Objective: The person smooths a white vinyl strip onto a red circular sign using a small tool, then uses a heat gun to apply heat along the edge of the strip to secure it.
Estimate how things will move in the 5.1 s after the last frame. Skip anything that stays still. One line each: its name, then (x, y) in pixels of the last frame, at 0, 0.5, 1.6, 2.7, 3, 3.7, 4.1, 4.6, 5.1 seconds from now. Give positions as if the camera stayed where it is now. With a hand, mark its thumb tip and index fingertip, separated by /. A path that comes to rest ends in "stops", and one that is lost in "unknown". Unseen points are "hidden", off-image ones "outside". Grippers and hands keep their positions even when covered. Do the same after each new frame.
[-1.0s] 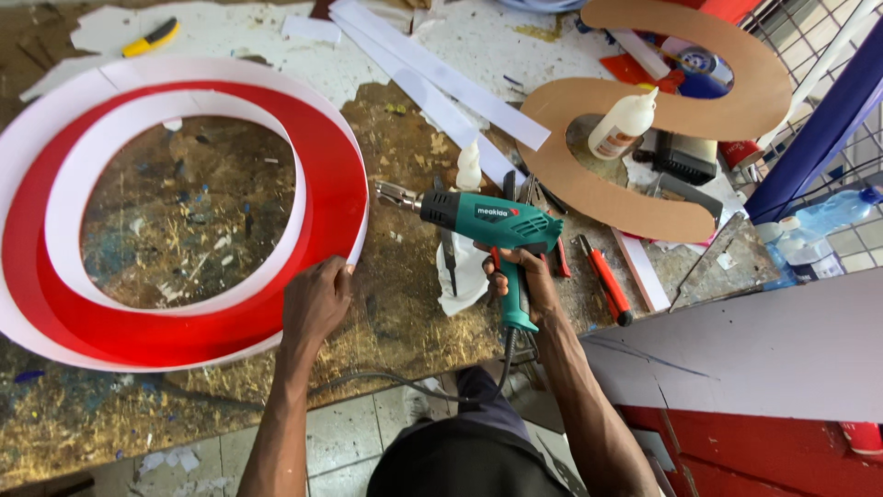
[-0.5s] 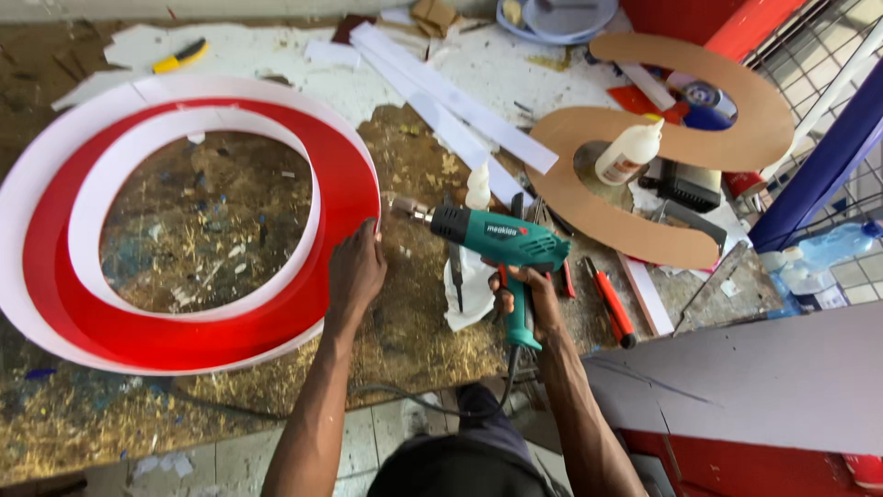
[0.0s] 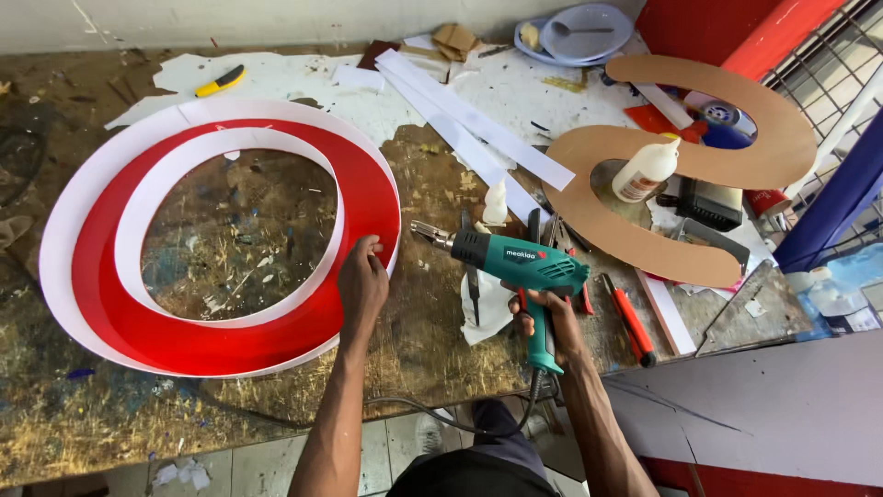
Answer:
left hand: (371, 256)/(379, 240) (379, 254)/(390, 247) (381, 254)/(391, 250) (381, 254)/(393, 249) (377, 256)/(390, 247) (387, 249)/(395, 249) (382, 252)/(393, 248) (383, 253)/(392, 249) (389, 256)/(392, 248)

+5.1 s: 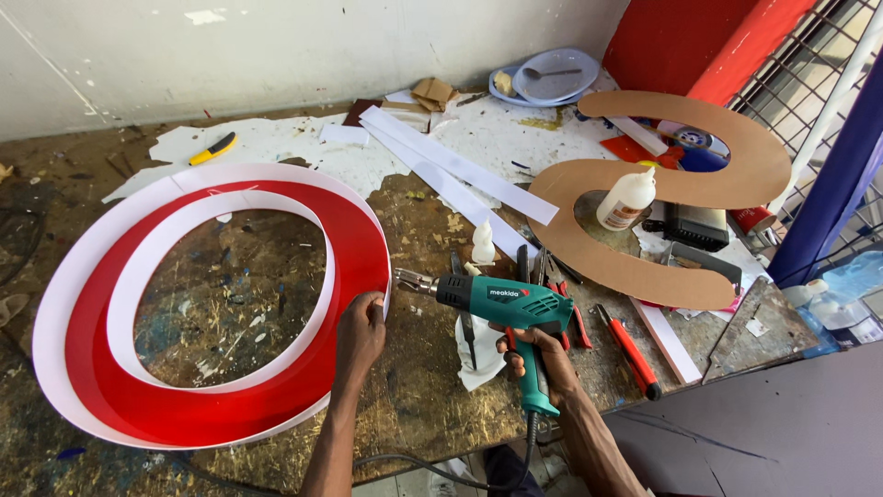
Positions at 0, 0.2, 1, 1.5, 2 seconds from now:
green heat gun: (512, 304) (511, 305) (530, 311) (528, 309) (517, 306)
left hand: (380, 304)/(384, 295) (378, 304)/(383, 294) (392, 280)/(392, 285) (385, 271)/(391, 279) (372, 290)/(376, 288)
right hand: (518, 332)/(492, 325) (518, 334)/(492, 327) (533, 341)/(507, 333) (531, 333)/(511, 341) (519, 331)/(501, 336)

